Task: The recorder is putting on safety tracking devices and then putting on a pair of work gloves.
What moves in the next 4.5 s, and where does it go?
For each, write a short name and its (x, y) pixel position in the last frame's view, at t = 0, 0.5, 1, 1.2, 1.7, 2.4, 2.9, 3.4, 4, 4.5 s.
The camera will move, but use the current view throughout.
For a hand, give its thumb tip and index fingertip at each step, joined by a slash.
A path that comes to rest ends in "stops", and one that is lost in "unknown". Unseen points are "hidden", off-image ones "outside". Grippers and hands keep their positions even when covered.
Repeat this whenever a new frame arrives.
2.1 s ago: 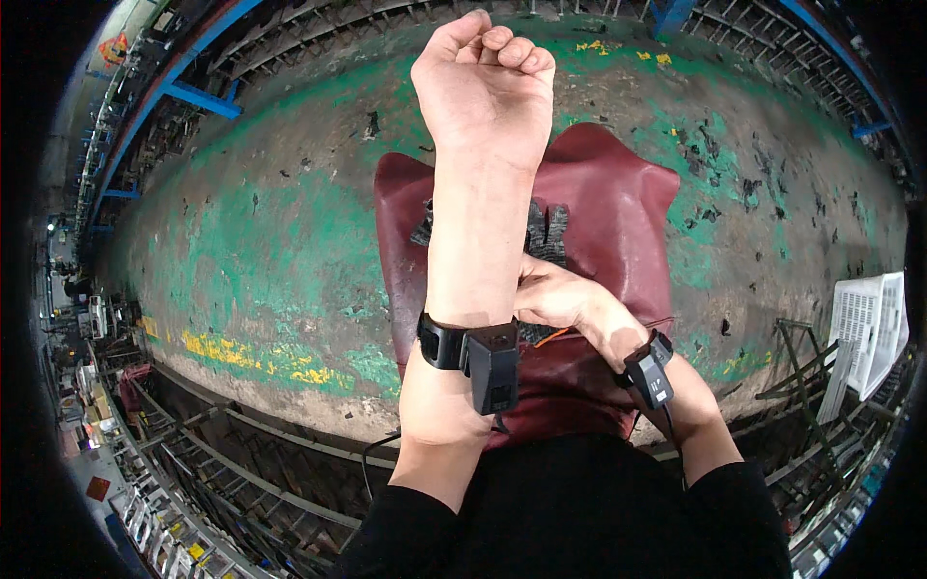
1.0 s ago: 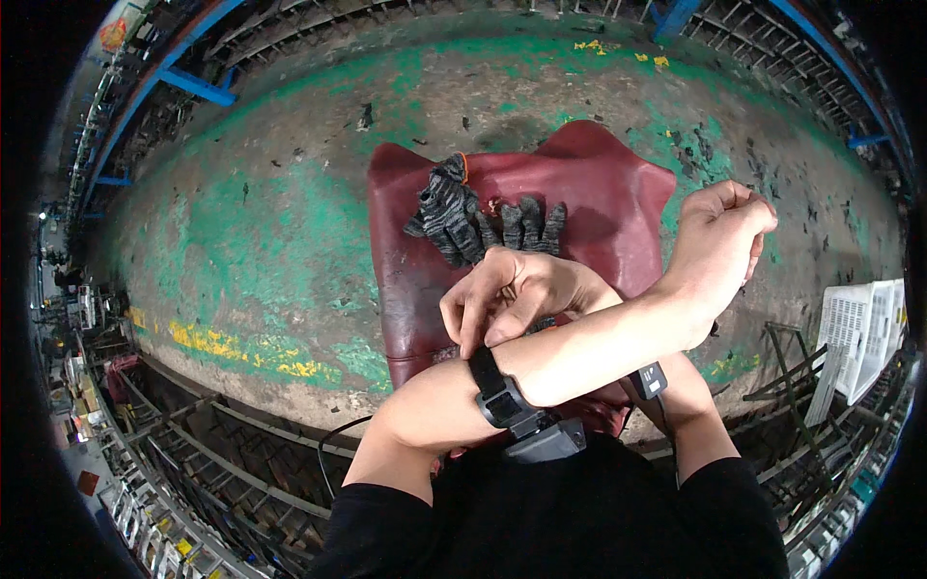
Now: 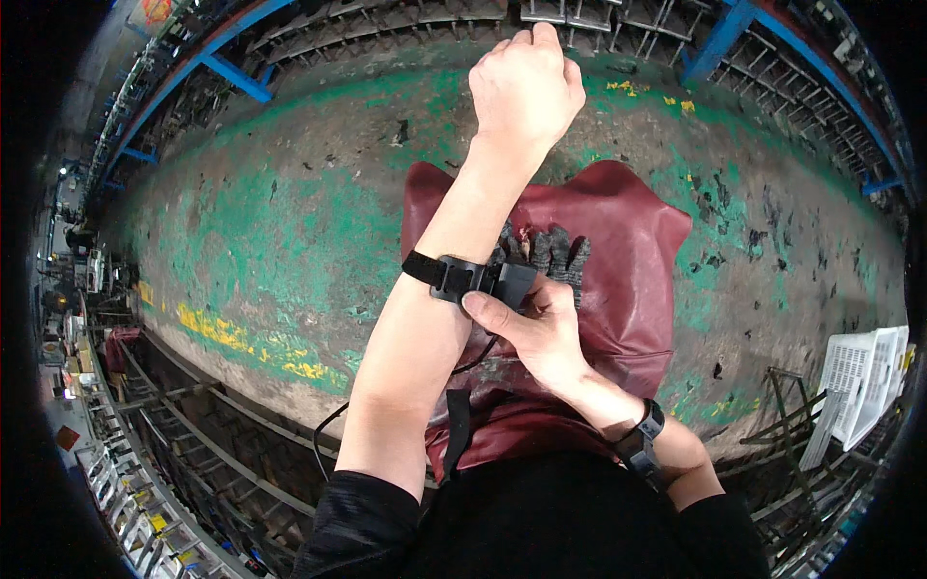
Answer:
left hand: (558, 59)/(547, 50) (581, 95)/(570, 83) (583, 91)/(571, 78) (590, 90)/(578, 78) (554, 55)/(542, 51) (533, 41)/(537, 45) (507, 69)/(511, 72) (535, 93)/(527, 89) (513, 75)/(505, 72) (566, 204)/(568, 198)
right hand: (477, 295)/(478, 292) (506, 272)/(496, 287) (514, 256)/(505, 278) (505, 254)/(496, 261) (483, 267)/(482, 269) (525, 266)/(515, 295) (518, 279)/(515, 304) (476, 288)/(471, 296) (538, 253)/(511, 300) (615, 121)/(624, 142)

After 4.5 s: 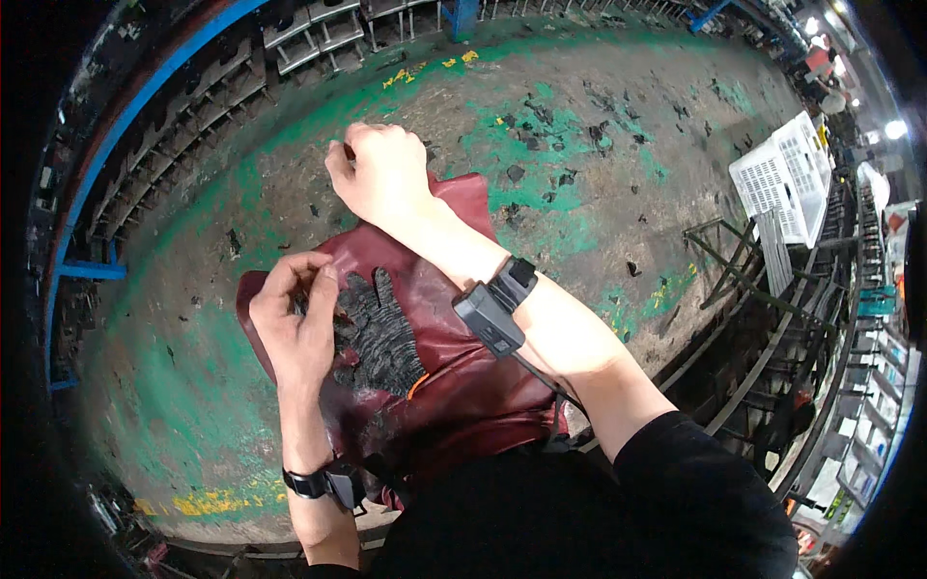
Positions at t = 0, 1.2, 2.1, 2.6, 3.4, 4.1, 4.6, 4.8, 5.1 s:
pair of dirty dark knit gloves: (369, 330) (369, 330) (328, 300) (379, 258) (481, 204) (465, 265) (462, 272) (465, 278) (473, 277)
left hand: (321, 263)/(323, 256) (316, 313)/(312, 312) (278, 303)/(269, 290) (395, 232)/(399, 189) (488, 196)/(496, 181) (470, 244)/(468, 222) (457, 260)/(457, 234) (461, 258)/(461, 232) (468, 259)/(471, 231)
right hand: (338, 147)/(359, 158) (360, 213)/(377, 231) (379, 259)/(380, 254) (397, 208)/(404, 205) (481, 230)/(494, 198) (799, 389)/(799, 394) (807, 395)/(804, 396) stops

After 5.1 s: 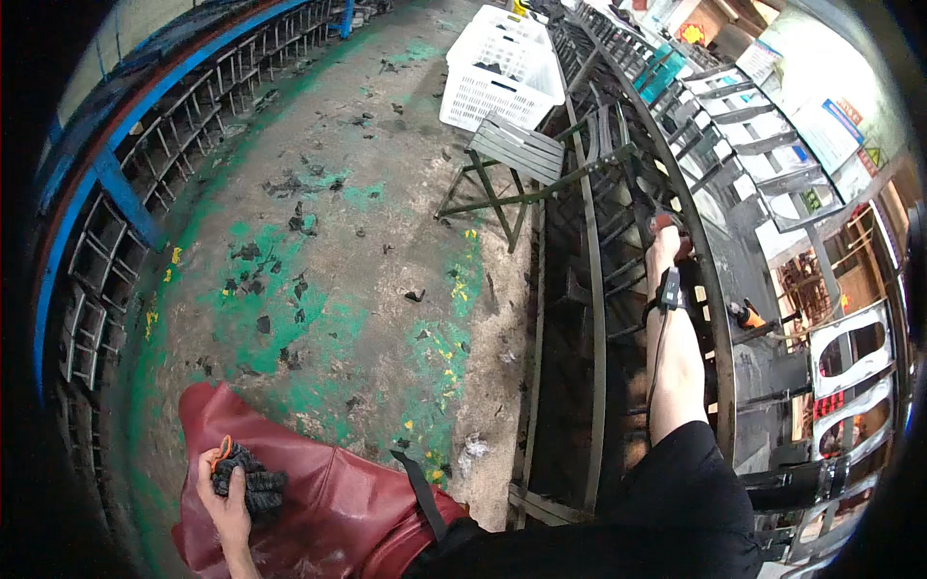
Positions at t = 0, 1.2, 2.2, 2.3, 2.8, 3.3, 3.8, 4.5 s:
pair of dirty dark knit gloves: (249, 482) (252, 479) (257, 475) (258, 479) (280, 547) outside stops
clear plastic bag of gloves: (668, 232) (666, 226) (662, 208) (657, 204) (326, 261) (217, 496) (256, 511) (250, 500)
left hand: (236, 473)/(220, 453) (244, 476)/(224, 456) (246, 471)/(227, 450) (245, 474)/(225, 453) (286, 538)/(273, 520) (178, 517)/(167, 511) (208, 490)/(208, 485) (238, 528)/(234, 535)
right hand: (668, 223)/(662, 223) (666, 213)/(673, 217) (667, 208)/(667, 212) (662, 202)/(662, 207) (435, 230)/(435, 229) (230, 448)/(218, 439) (222, 489)/(207, 468) (228, 444)/(234, 444)

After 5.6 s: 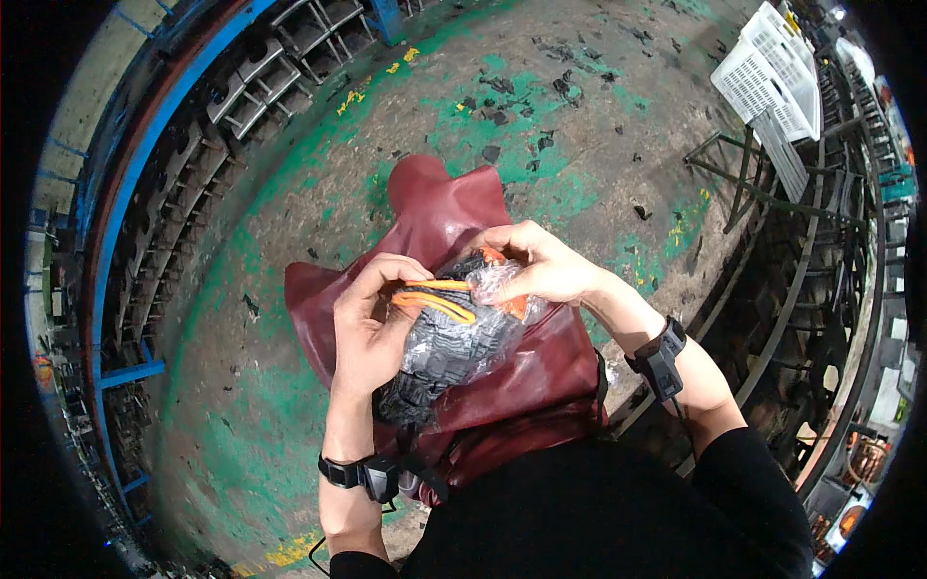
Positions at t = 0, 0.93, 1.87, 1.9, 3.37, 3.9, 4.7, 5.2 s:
clear plastic bag of gloves: (461, 330) (358, 390) (802, 238) (814, 250) hidden hidden hidden hidden
grey striped glove with yellow cuff: (437, 318) (263, 337) (278, 337) (276, 335) (368, 281) (392, 295) (373, 273) (349, 284)
grey striped glove with orange cuff: hidden hidden hidden hidden (352, 300) (379, 314) (335, 366) (375, 335)
left hand: (422, 295)/(418, 280) (230, 319)/(241, 311) (227, 292)/(246, 279) (227, 291)/(245, 278) (348, 290)/(327, 267) (408, 360)/(383, 327) (344, 352)/(334, 334) (369, 303)/(363, 307)
right hand: (486, 308)/(465, 268) (450, 401)/(388, 343) (786, 256)/(784, 239) (808, 266)/(803, 251) (453, 277)/(456, 285) (401, 340)/(406, 347) (410, 264)/(389, 276) (376, 275)/(391, 267)

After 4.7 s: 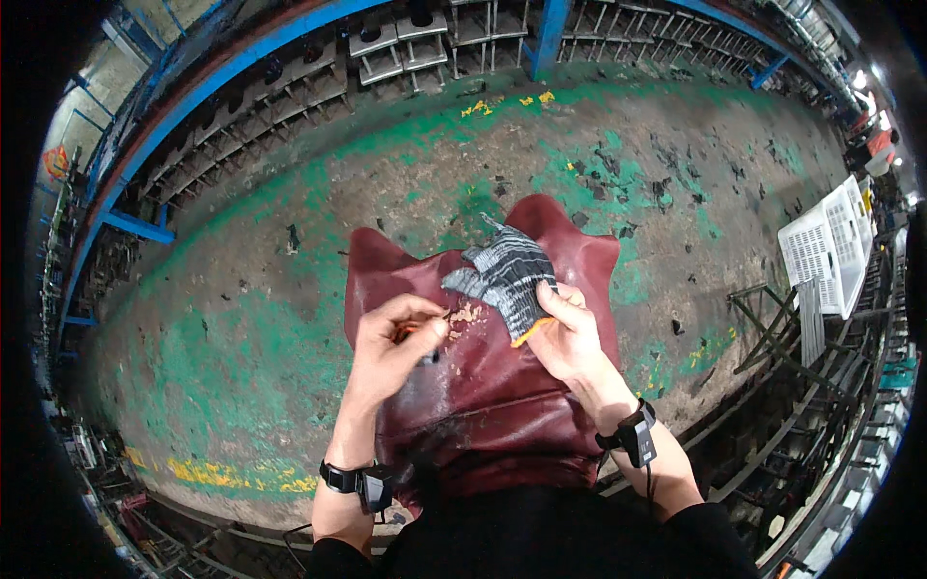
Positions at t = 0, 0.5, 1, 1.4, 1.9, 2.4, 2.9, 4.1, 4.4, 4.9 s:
grey striped glove with yellow cuff: (505, 278) (468, 275) (458, 318) (452, 251) (499, 241) (497, 226) (475, 226) (530, 211) (490, 217) (490, 253)
grey striped glove with orange cuff: (420, 339) (466, 329) (449, 349) (411, 315) (404, 325) (423, 333) hidden hidden (481, 332) (477, 335)
left hand: (438, 331)/(433, 310) (480, 300)/(467, 300) (442, 295)/(429, 293) (476, 290)/(465, 275) (482, 302)/(465, 300) (510, 314)/(489, 317) (496, 273)/(477, 282) (510, 286)/(489, 286) (509, 287)/(495, 293) (491, 292)/(492, 275)
right hand: (541, 286)/(520, 288) (501, 281)/(516, 280) (466, 275)/(471, 272) (484, 244)/(482, 255) (521, 203)/(492, 184) (541, 183)/(499, 159) (473, 198)/(431, 183) (564, 158)/(529, 144) (471, 201)/(453, 177) (465, 303)/(463, 306)

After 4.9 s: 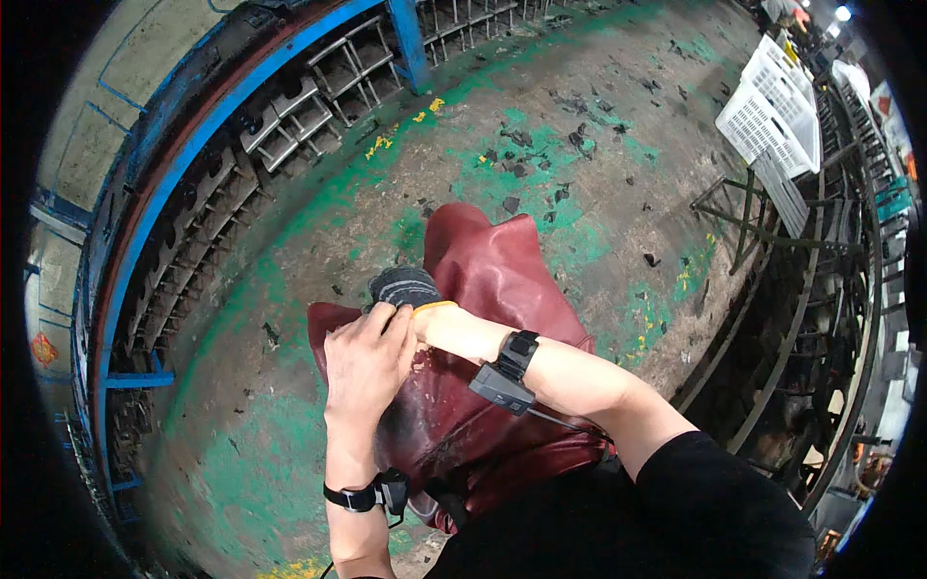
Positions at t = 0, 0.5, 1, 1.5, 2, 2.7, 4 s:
grey striped glove with yellow cuff: (404, 289) (400, 284) (398, 266) (451, 270) (428, 308) (434, 316) (422, 351)
grey striped glove with orange cuff: (414, 370) (413, 372) (428, 383) (334, 297) (370, 299) (377, 296) (357, 301)
left hand: (411, 327)/(405, 312) (392, 319)/(395, 318) (406, 314)/(412, 313) (295, 307)/(284, 290) (372, 332)/(369, 313) (385, 326)/(374, 317) (357, 344)/(342, 293)
right hand: (408, 340)/(410, 343) (396, 329)/(404, 341) (356, 275)/(366, 257) (407, 244)/(404, 263) (376, 306)/(358, 300) (381, 310)/(381, 313) (379, 355)/(387, 348)

